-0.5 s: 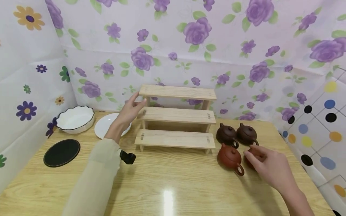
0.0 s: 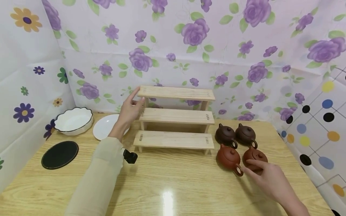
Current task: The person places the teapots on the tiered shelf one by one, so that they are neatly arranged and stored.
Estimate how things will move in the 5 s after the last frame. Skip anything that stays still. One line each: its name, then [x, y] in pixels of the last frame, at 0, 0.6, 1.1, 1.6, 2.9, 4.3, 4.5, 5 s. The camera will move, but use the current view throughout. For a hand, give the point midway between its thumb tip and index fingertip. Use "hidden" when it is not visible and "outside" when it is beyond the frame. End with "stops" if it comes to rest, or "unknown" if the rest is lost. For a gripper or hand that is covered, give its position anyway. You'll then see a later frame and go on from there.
round red clay teapot: [228, 158] [228, 158] [228, 158] [229, 158] [216, 128] [181, 98] [176, 96] [165, 90]
right hand: [240, 163] [236, 170] [235, 168] [238, 166] [230, 131] [194, 99] [189, 96] [178, 90]

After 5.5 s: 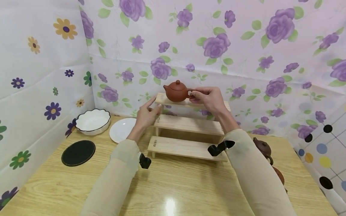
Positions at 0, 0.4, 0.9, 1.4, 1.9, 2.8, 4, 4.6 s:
right hand: [189, 92] [185, 92] [183, 92] [183, 92] [182, 93] [196, 86] [238, 113] [256, 133]

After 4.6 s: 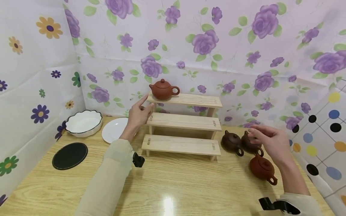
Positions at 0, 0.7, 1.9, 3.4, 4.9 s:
flat-lidded red clay teapot: [262, 168] [262, 168] [262, 168] [265, 169] [265, 153]
right hand: [247, 127] [266, 148] [270, 168] [268, 174] [267, 156]

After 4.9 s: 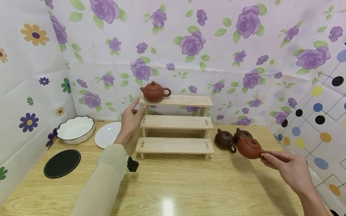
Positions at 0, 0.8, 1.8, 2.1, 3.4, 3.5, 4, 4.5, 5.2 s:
flat-lidded red clay teapot: [249, 148] [232, 134] [220, 121] [216, 116] [201, 98] [200, 97] [198, 96] [195, 95] [195, 95]
right hand: [258, 152] [242, 133] [230, 121] [225, 116] [210, 97] [209, 97] [206, 94] [203, 93] [203, 92]

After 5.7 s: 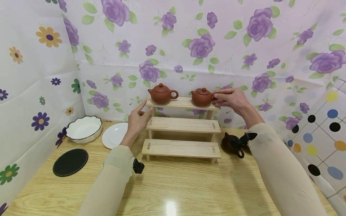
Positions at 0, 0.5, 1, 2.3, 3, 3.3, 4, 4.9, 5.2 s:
dark brown clay teapot: [230, 143] [230, 143] [230, 143] [230, 143] [231, 143] [232, 143] [232, 143] [237, 136] [238, 134]
left hand: [149, 103] [147, 104] [144, 117] [146, 124] stops
right hand: [211, 94] [221, 95] [236, 106] [243, 145] [237, 149] [236, 150] [236, 149] [244, 142] [246, 140]

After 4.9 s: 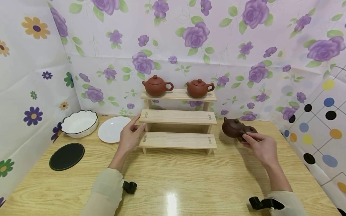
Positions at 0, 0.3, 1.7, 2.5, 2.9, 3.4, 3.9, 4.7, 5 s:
dark brown clay teapot: [233, 128] [233, 126] [218, 111] [200, 108] [192, 109] [182, 109] [173, 109] [160, 110] [158, 110]
right hand: [240, 134] [242, 132] [230, 113] [211, 109] [204, 109] [194, 109] [185, 107] [172, 108] [169, 108]

